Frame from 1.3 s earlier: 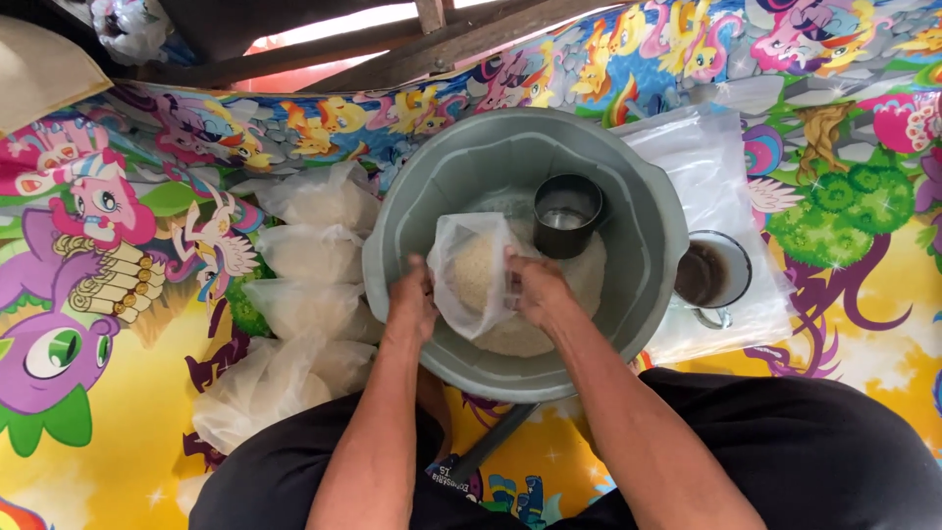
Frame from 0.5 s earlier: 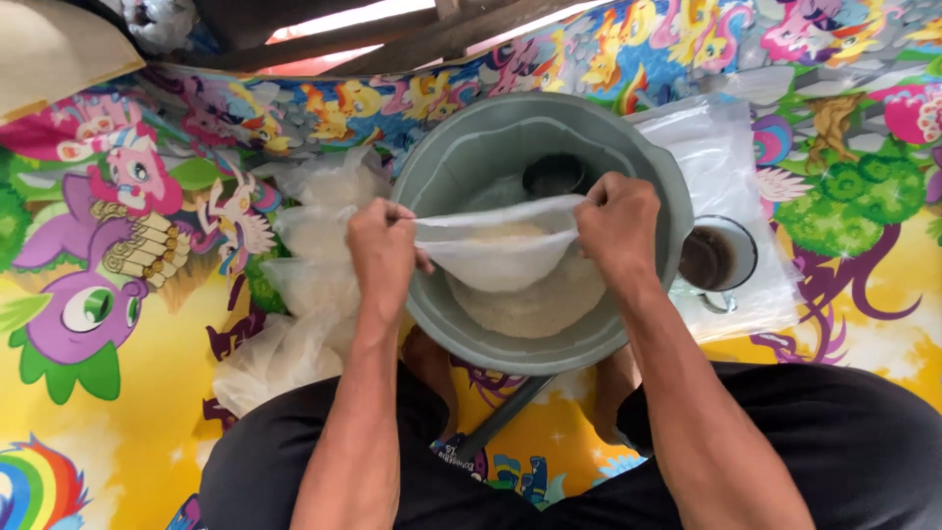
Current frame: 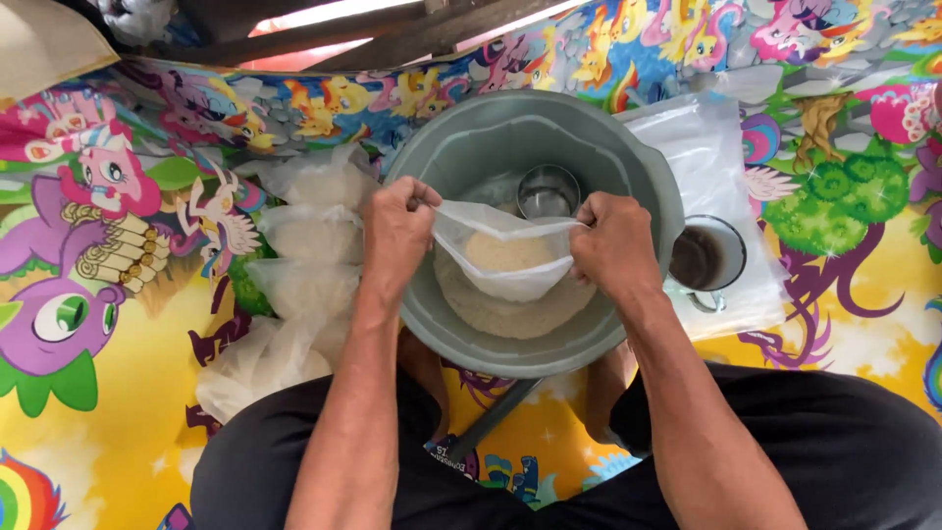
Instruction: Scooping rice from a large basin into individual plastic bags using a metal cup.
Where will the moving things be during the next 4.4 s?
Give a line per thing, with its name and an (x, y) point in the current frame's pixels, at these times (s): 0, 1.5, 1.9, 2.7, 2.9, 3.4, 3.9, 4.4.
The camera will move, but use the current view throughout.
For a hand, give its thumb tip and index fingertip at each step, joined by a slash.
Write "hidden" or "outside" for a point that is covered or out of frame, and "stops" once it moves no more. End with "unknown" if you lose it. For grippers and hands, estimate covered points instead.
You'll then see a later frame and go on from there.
clear plastic bag of rice: (508, 252) (506, 237) (504, 260) (486, 257) (486, 250) (490, 238) (511, 226) (266, 185)
left hand: (419, 212)/(436, 201) (469, 242)/(462, 250) (469, 254)/(446, 265) (426, 251)/(437, 259) (418, 260)/(437, 271) (407, 246)/(460, 231) (402, 208)/(470, 187) (272, 301)/(349, 268)
right hand: (586, 235)/(580, 242) (560, 244)/(556, 248) (561, 259)/(568, 260) (498, 267)/(504, 282) (494, 258)/(507, 274) (479, 238)/(511, 236) (515, 168)/(526, 222) (229, 82)/(287, 165)

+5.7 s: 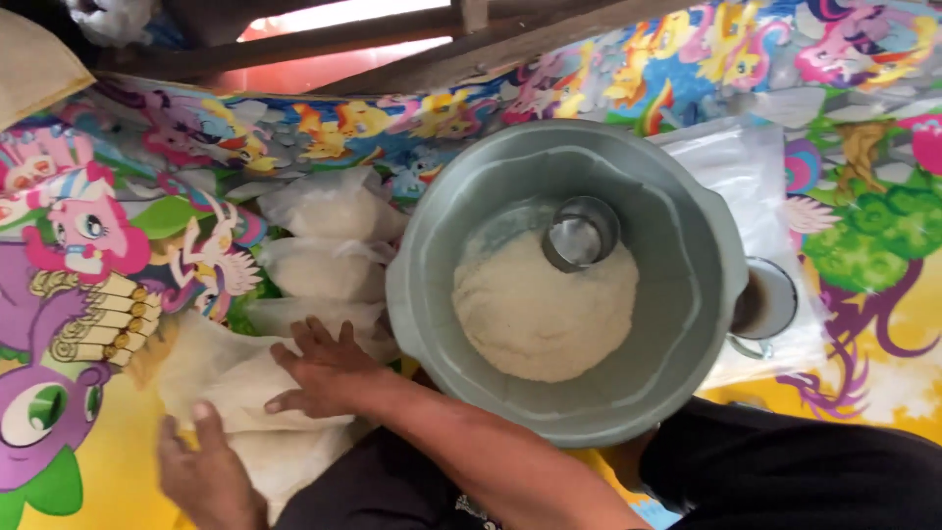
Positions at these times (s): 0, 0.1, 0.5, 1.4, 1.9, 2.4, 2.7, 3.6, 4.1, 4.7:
clear plastic bag of rice: (250, 377) (249, 377) (269, 358) stops
steel measuring cup: (580, 234) (580, 234) (586, 226) (555, 252) (511, 216) (511, 225) stops
left hand: (204, 409)/(184, 417) (180, 406)/(125, 410) (352, 404)/(338, 329) (402, 408)/(386, 358) (407, 421)/(394, 372) (409, 433)/(390, 384) (409, 448)/(391, 399) (420, 448)/(403, 396) (423, 437)/(408, 388) (425, 450)/(415, 401)
right hand: (277, 406)/(283, 349) (305, 391)/(298, 367) (603, 217)/(609, 250) (578, 266)/(573, 267) (514, 255)/(514, 260) (494, 271)/(485, 265) (469, 279)/(459, 262) (571, 254)/(575, 233) (537, 307)/(537, 303) (814, 249)/(817, 254)

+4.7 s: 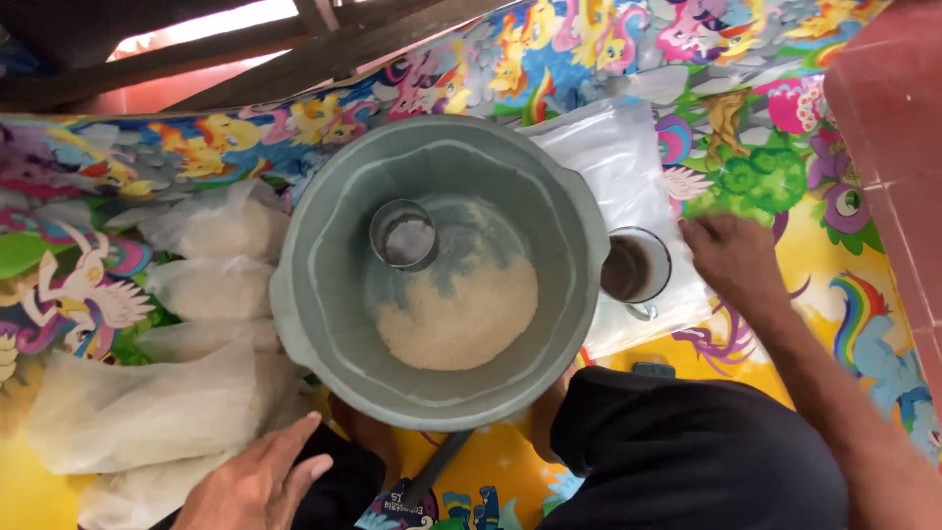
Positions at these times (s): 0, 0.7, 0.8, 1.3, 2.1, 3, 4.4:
green and white enamel mug: (633, 266) (698, 212) (716, 170) (508, 226) (503, 301) (479, 318) (468, 289)
left hand: (321, 470)/(309, 421) (420, 311)/(399, 310) (422, 314)/(406, 308) (468, 308)/(465, 307) (463, 322)/(450, 325) (443, 310)/(442, 308) (423, 310)/(423, 319)
right hand: (686, 228)/(694, 233) (726, 266)/(726, 272) (747, 232)/(752, 256) (534, 258)/(544, 263) (486, 337)/(494, 348) (504, 307)/(518, 308) (517, 299)/(530, 300)

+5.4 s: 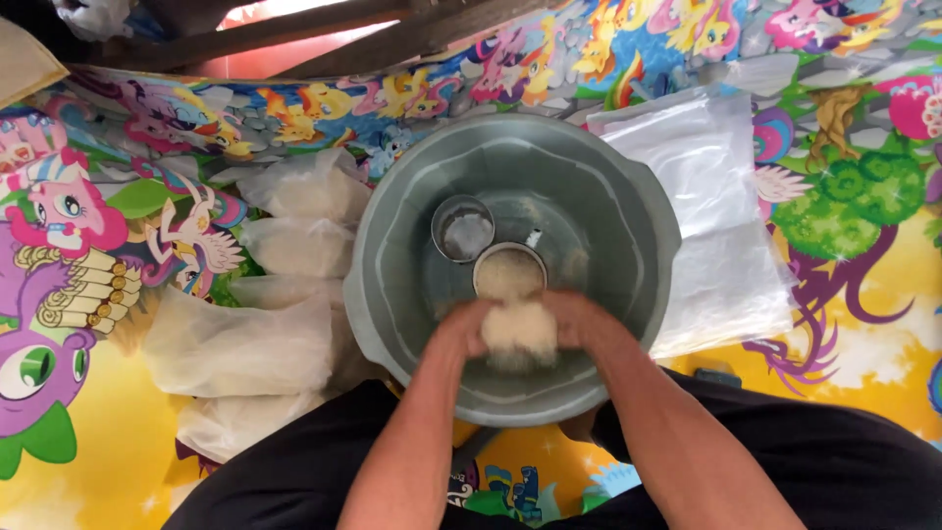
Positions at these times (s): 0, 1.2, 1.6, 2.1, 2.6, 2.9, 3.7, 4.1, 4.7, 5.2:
steel measuring cup: (464, 230) (464, 230) (464, 230) (475, 242) (484, 277) (497, 315) stops
green and white enamel mug: (509, 275) (509, 275) (509, 275) (530, 308) (551, 294) (624, 264) (681, 261) (650, 248) (662, 246) (675, 262)
left hand: (507, 299)/(507, 306) (515, 343)/(513, 347) (464, 282)/(470, 283) (464, 267)/(448, 253) (467, 282)/(455, 267) (394, 327)/(356, 320) (372, 312)/(352, 296) (286, 282)/(268, 247) (288, 299)/(288, 288) (329, 259)/(337, 293)
right hand: (524, 297)/(522, 306) (531, 334)/(527, 338) (533, 276)/(538, 279) (550, 293)/(555, 284) (591, 286)/(606, 299) (668, 249)/(685, 267) (725, 270)/(735, 215) (686, 255)/(716, 185) (685, 245)/(719, 190) (687, 260)/(715, 210)

